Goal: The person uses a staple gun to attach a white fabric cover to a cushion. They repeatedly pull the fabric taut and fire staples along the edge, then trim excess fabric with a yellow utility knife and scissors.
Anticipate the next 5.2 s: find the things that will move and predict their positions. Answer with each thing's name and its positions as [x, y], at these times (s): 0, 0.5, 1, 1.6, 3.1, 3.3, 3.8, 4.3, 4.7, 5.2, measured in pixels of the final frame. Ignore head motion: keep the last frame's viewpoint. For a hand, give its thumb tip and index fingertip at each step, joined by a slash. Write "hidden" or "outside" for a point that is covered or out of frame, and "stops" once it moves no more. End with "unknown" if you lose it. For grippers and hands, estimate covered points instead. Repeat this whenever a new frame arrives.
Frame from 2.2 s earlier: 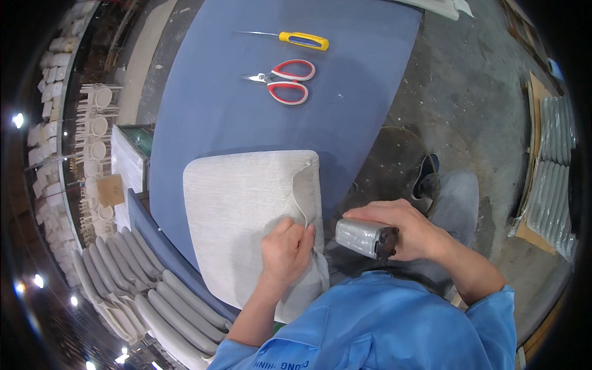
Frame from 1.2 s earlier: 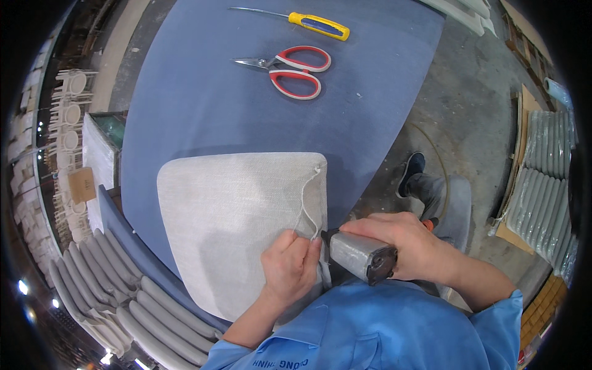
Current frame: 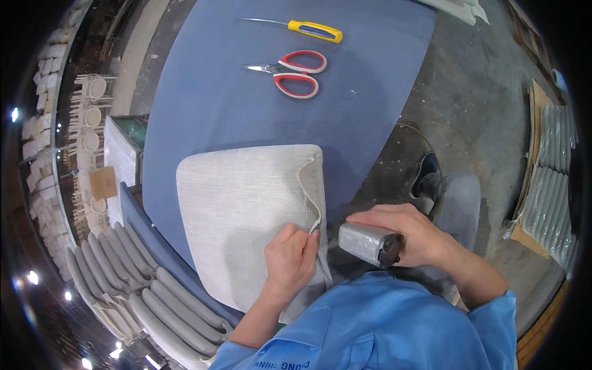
silver pneumatic staple gun: [370, 244] [362, 247] [355, 244] [384, 249] [356, 248] [353, 245] [392, 248] [366, 249] [361, 248] [355, 252]
left hand: [314, 231]/[305, 249] [315, 231]/[306, 247] [319, 229]/[309, 245] [323, 231]/[305, 246] [315, 238]/[303, 250] [316, 236]/[306, 246] [327, 240]/[304, 253] [311, 236]/[300, 254] [313, 238]/[302, 256] [317, 239]/[306, 256]
right hand: [374, 256]/[351, 219] [366, 256]/[343, 220] [360, 253]/[341, 220] [379, 261]/[368, 223] [360, 257]/[339, 224] [358, 254]/[338, 224] [385, 261]/[375, 223] [369, 259]/[347, 228] [369, 257]/[341, 226] [363, 260]/[339, 227]

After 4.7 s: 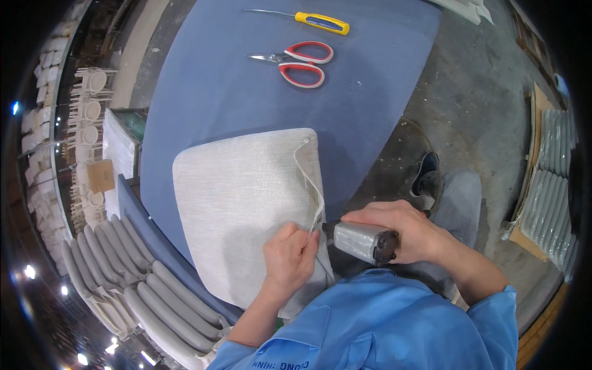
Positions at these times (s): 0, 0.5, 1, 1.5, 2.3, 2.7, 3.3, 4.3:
silver pneumatic staple gun: [365, 242] [359, 246] [357, 243] [377, 245] [359, 248] [351, 244] [372, 250] [358, 249]
right hand: [372, 252]/[346, 219] [367, 255]/[343, 220] [366, 251]/[344, 219] [377, 256]/[358, 221] [364, 257]/[340, 223] [364, 251]/[339, 223] [375, 259]/[353, 228] [364, 259]/[340, 227]

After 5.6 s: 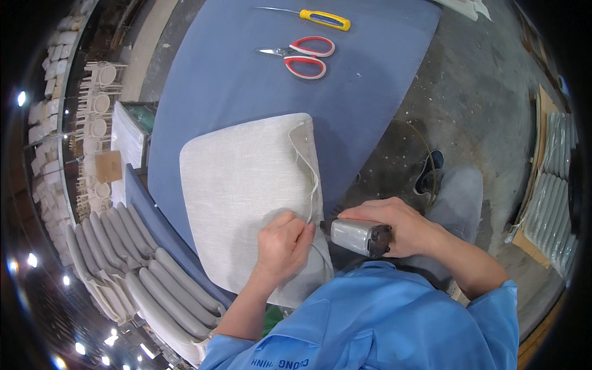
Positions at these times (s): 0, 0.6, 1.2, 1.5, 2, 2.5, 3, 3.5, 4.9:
silver pneumatic staple gun: [361, 238] [355, 240] [388, 231] [400, 227] [411, 195] [402, 207] [402, 202] [380, 221] [358, 233]
left hand: [311, 225]/[301, 237] [315, 225]/[304, 236] [301, 229]/[294, 240] [309, 215]/[295, 231] [319, 224]/[298, 241] [323, 236]/[305, 250] [303, 221]/[291, 234] [310, 219]/[298, 233] [317, 224]/[307, 237]
right hand: [366, 246]/[341, 216] [358, 254]/[338, 219] [383, 245]/[374, 203] [390, 237]/[391, 196] [391, 209]/[397, 174] [384, 222]/[391, 184] [383, 220]/[388, 181] [369, 240]/[359, 205] [363, 240]/[340, 214]

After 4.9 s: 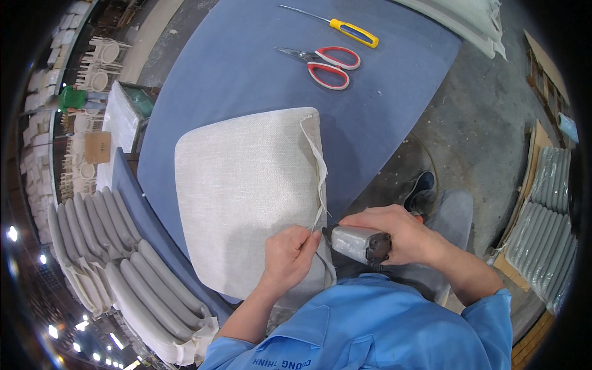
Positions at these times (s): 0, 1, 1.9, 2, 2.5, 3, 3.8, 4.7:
silver pneumatic staple gun: [360, 245] [394, 211] [404, 207] [402, 208] [398, 212] [377, 240] [365, 243] [357, 248]
white fabric-covered seat cushion: [252, 202] [245, 212] [250, 213] [252, 215] [250, 211] [252, 206] [248, 199] [248, 197]
left hand: [317, 233]/[305, 246] [329, 208]/[321, 213] [303, 211]/[294, 222] [307, 217]/[291, 230] [317, 222]/[299, 235] [317, 230]/[302, 243] [320, 238]/[306, 253] [323, 239]/[311, 250]
right hand: [363, 252]/[344, 225] [374, 229]/[377, 195] [383, 217]/[394, 186] [382, 217]/[393, 186] [378, 222]/[388, 190] [367, 256]/[358, 221] [367, 257]/[345, 220] [362, 260]/[343, 224]

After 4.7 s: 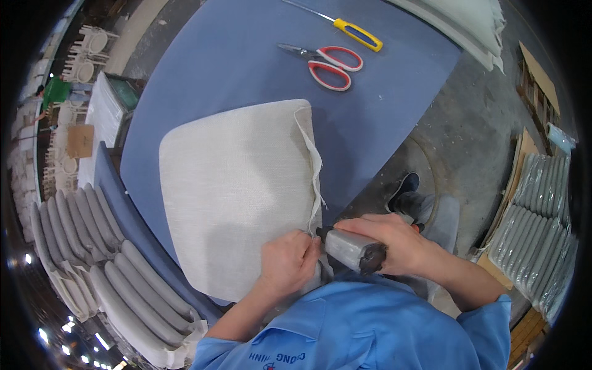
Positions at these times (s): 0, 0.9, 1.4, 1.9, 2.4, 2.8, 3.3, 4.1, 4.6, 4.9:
silver pneumatic staple gun: [354, 251] [361, 254] [356, 256] [347, 254] [387, 247] [366, 254] [362, 252] [353, 255] [355, 252] [369, 252]
left hand: [318, 241]/[306, 252] [311, 243]/[302, 253] [313, 241]/[303, 253] [314, 240]/[305, 249] [328, 240]/[302, 255] [310, 243]/[295, 260] [310, 249]/[296, 266] [313, 249]/[300, 266] [312, 248]/[297, 264] [309, 248]/[295, 261]
right hand: [359, 262]/[341, 226] [364, 266]/[342, 231] [362, 265]/[339, 230] [354, 260]/[336, 232] [381, 260]/[376, 223] [366, 264]/[350, 233] [363, 263]/[343, 231] [357, 264]/[336, 233] [361, 261]/[340, 230] [369, 265]/[350, 231]

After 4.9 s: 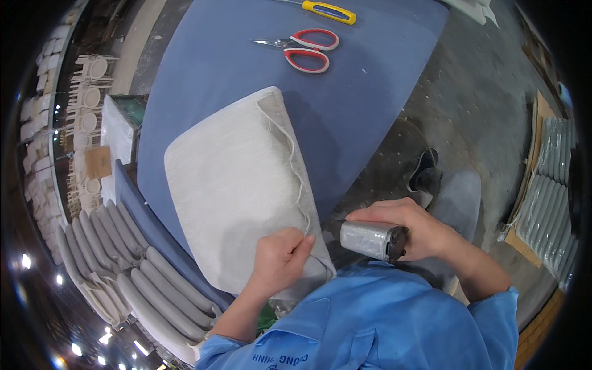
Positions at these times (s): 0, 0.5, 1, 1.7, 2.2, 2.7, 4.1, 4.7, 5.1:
silver pneumatic staple gun: [373, 240] [359, 248] [352, 250] [396, 229] [373, 242] [361, 248] [378, 244] [362, 254] [356, 257]
left hand: [313, 238]/[300, 252] [314, 237]/[297, 253] [316, 237]/[300, 252] [332, 242]/[303, 261] [312, 237]/[300, 252] [317, 242]/[303, 259] [320, 245]/[305, 259] stops
right hand: [376, 253]/[350, 218] [365, 258]/[338, 223] [359, 257]/[335, 226] [389, 244]/[378, 202] [376, 252]/[353, 222] [367, 257]/[338, 225] [377, 258]/[355, 224] [372, 263]/[337, 231] [368, 269]/[338, 234]

